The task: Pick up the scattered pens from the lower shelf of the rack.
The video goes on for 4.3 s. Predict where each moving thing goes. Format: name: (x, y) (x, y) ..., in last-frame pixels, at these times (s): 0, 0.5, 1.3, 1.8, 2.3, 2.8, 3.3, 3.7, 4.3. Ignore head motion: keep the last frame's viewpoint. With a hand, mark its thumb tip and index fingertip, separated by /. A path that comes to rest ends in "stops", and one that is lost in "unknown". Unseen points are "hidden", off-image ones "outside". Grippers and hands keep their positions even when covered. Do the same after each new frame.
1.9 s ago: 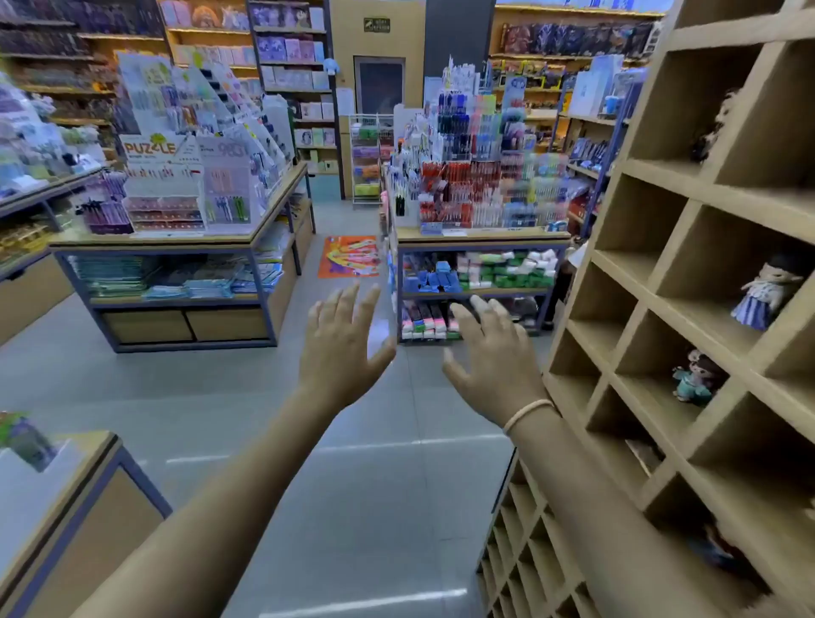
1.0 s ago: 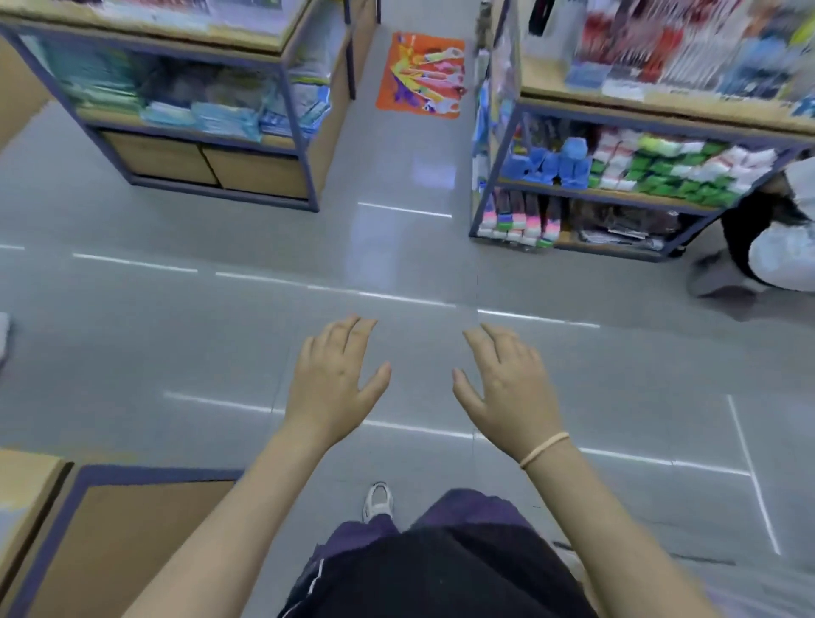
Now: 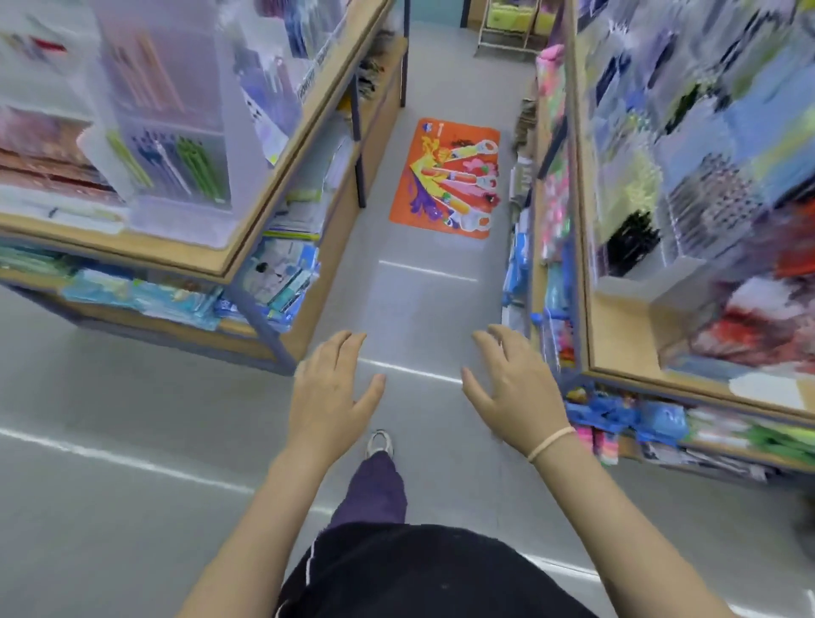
left hand: (376, 372)/(358, 340) (424, 137)/(415, 127) outside outside outside (398, 60)/(384, 70) (379, 71)/(362, 71) stops
right hand: (470, 370)/(481, 345) (477, 152)/(486, 152) outside outside outside (400, 59)/(391, 58) (378, 68)/(368, 56) stops

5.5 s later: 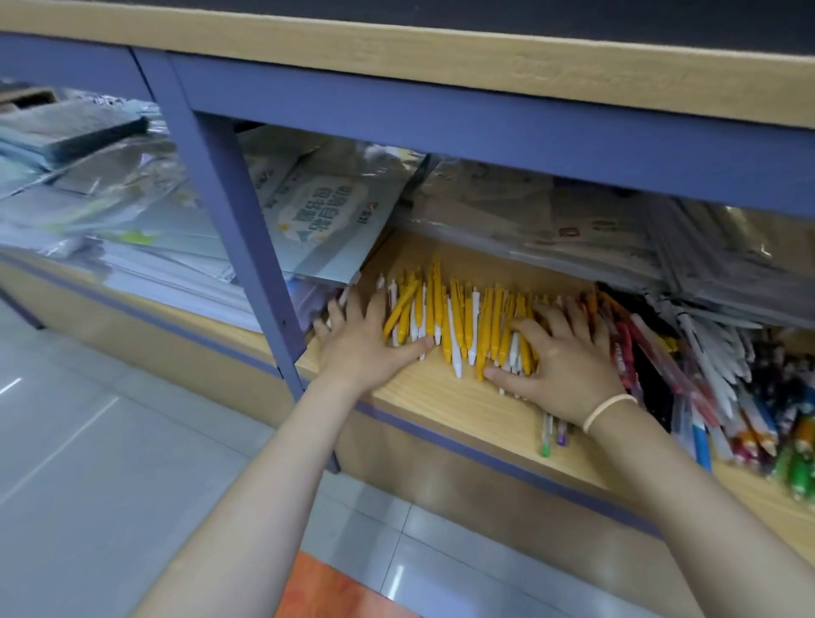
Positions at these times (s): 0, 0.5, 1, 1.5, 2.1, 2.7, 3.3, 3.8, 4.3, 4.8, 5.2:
bunch of yellow and white pens: (456, 319) (471, 324) (560, 340) (676, 372) (742, 395) (775, 413) (782, 412) (765, 412) (782, 407) outside outside
pile of assorted colored pens: (707, 382) (734, 398) (794, 408) outside outside outside outside outside outside outside outside
left hand: (432, 336)/(384, 286) (466, 344)/(440, 287) (571, 392)/(554, 317) (707, 420)/(663, 343) (763, 425)/(700, 327) (812, 458)/(761, 357) (810, 492)/(759, 374) (796, 513)/(730, 367) outside/(746, 346) outside outside/(804, 379)
right hand: (484, 370)/(505, 323) (485, 379)/(492, 316) (578, 402)/(572, 338) (696, 439)/(679, 365) outside outside outside outside outside outside outside

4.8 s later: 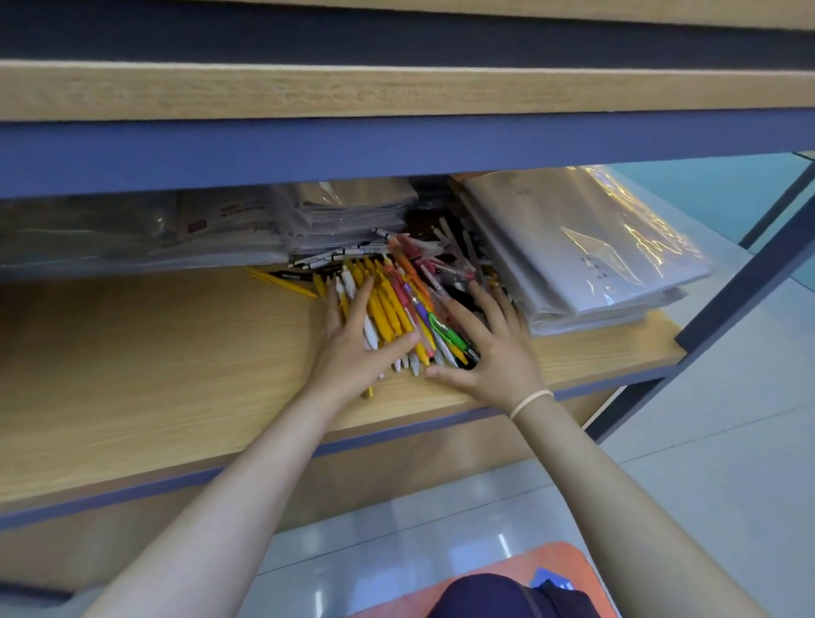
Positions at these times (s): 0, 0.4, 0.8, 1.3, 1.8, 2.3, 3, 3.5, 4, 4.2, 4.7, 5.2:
bunch of yellow and white pens: (373, 312) (366, 315) (350, 324) (372, 322) (373, 320) (347, 324) (326, 319) (332, 319) (357, 312) (350, 326) (326, 330) (346, 327)
left hand: (420, 333)/(373, 274) (400, 331)/(357, 285) (398, 403)/(355, 307) (403, 368)/(364, 304) (411, 366)/(357, 297) (352, 346)/(303, 300) (309, 344)/(287, 299) (286, 357)/(276, 323) (226, 356)/(211, 325) (228, 356)/(213, 328) (239, 360)/(225, 328) (475, 418)/(462, 420)
right hand: (426, 363)/(446, 293) (435, 346)/(468, 294) (471, 404)/(512, 342) (497, 389)/(505, 362) (486, 355)/(496, 367) (399, 319)/(430, 307) (345, 354)/(338, 305) (306, 355)/(293, 319) (243, 339)/(249, 305) (282, 317)/(291, 292) (301, 334)/(297, 294) (500, 374)/(504, 355)

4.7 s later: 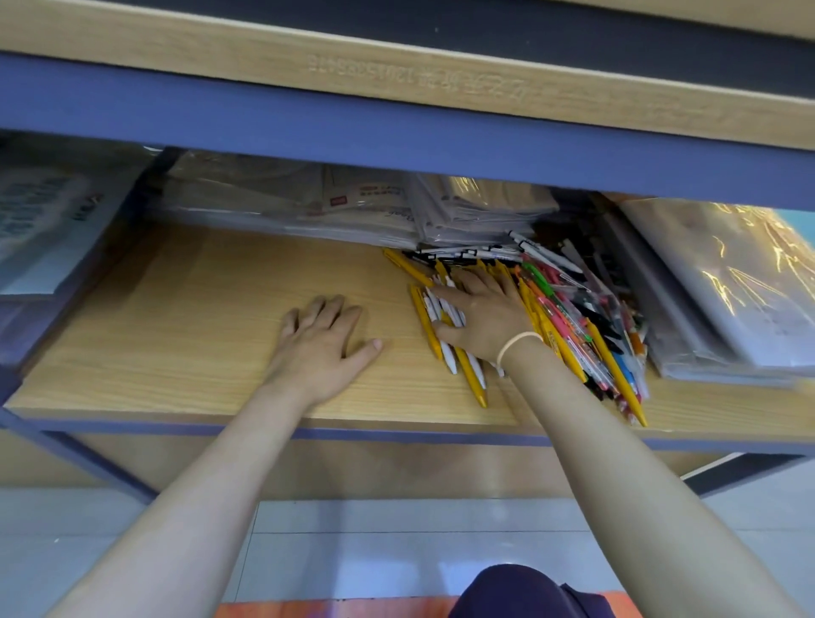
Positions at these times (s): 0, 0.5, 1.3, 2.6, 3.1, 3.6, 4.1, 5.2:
bunch of yellow and white pens: (461, 325) (506, 329) hidden (494, 325) (504, 325) (502, 325) (484, 329) (465, 359)
purple pen: hidden hidden outside (609, 287) (609, 287) (609, 287) (609, 287) hidden
left hand: (378, 335)/(361, 302) (630, 451)/(601, 448) outside/(536, 617) (487, 353)/(469, 313) (491, 313)/(471, 334) (510, 308)/(468, 271) (514, 302)/(441, 289) (485, 345)/(466, 324)
right hand: (432, 323)/(430, 284) (661, 412)/(658, 394) outside (582, 343)/(583, 325) (578, 330)/(579, 298) (556, 340)/(569, 295) (530, 345)/(554, 283) (530, 348)/(551, 286)

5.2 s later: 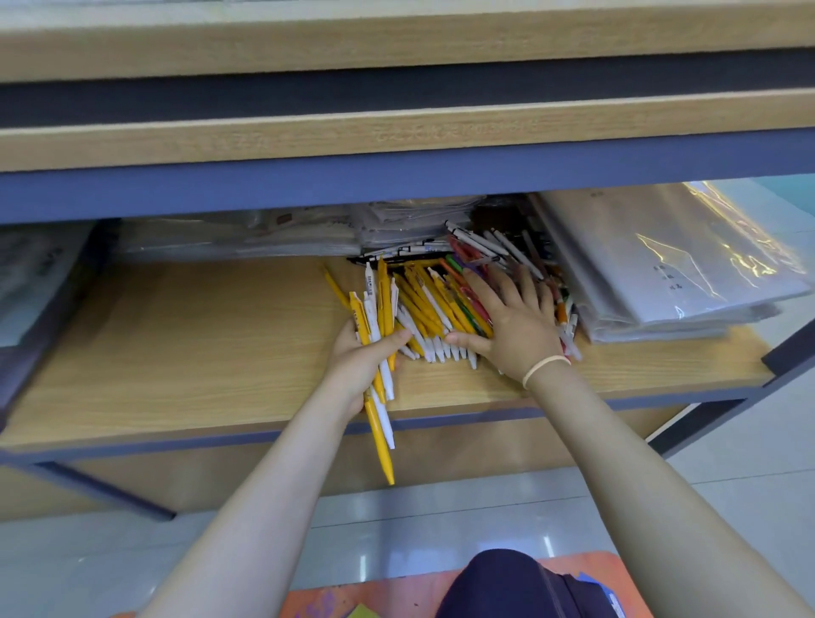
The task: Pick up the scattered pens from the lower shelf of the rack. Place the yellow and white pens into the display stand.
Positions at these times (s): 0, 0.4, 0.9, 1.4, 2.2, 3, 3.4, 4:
bunch of yellow and white pens: (378, 350) (381, 385) hidden hidden hidden hidden hidden hidden
pile of assorted colored pens: (497, 287) (537, 284) (537, 284) (537, 284) (537, 284) (537, 284) hidden hidden
left hand: (408, 334)/(392, 316) (427, 385)/(421, 365) unknown
right hand: (445, 331)/(470, 269) (414, 331)/(455, 289) outside/(527, 10) unknown

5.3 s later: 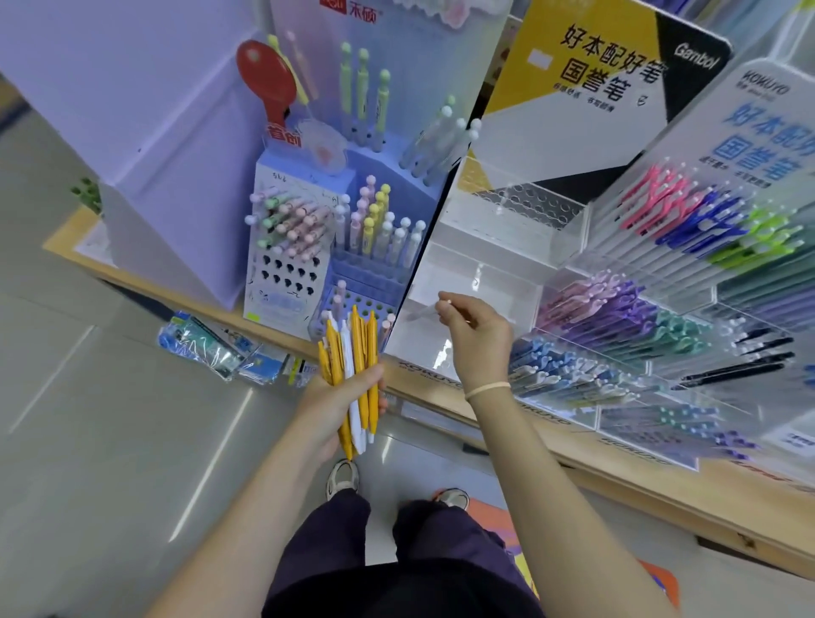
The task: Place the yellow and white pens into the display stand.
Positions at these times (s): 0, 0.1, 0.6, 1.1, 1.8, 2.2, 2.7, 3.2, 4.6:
bunch of yellow and white pens: (350, 380) (351, 376) (351, 367) (352, 371) (376, 352) (376, 317) (375, 307) (376, 305) (385, 331)
white pen: (442, 306) (438, 304) (421, 299) (412, 305) hidden hidden hidden hidden hidden
yellow pen: (372, 372) (373, 368) (372, 360) (377, 364) (456, 320) (480, 231) (451, 232) (445, 230) (443, 237)
yellow pen: hidden hidden hidden hidden (397, 333) (397, 300) (396, 290) (395, 290) (431, 307)
left hand: (380, 370)/(379, 367) (383, 366)/(379, 364) (380, 358)/(381, 356) (380, 368)/(384, 366) (415, 339)/(410, 342) (419, 301)/(413, 311) (409, 292)/(411, 294) (409, 290)/(412, 292) (417, 309)/(425, 318)
right hand: (441, 305)/(438, 294) (435, 305)/(432, 297) (423, 302)/(423, 298) (418, 313)/(411, 317) (479, 294)/(470, 285) (489, 236)/(489, 217) (462, 224)/(454, 226) (454, 210)/(453, 209) (458, 277)/(450, 281)

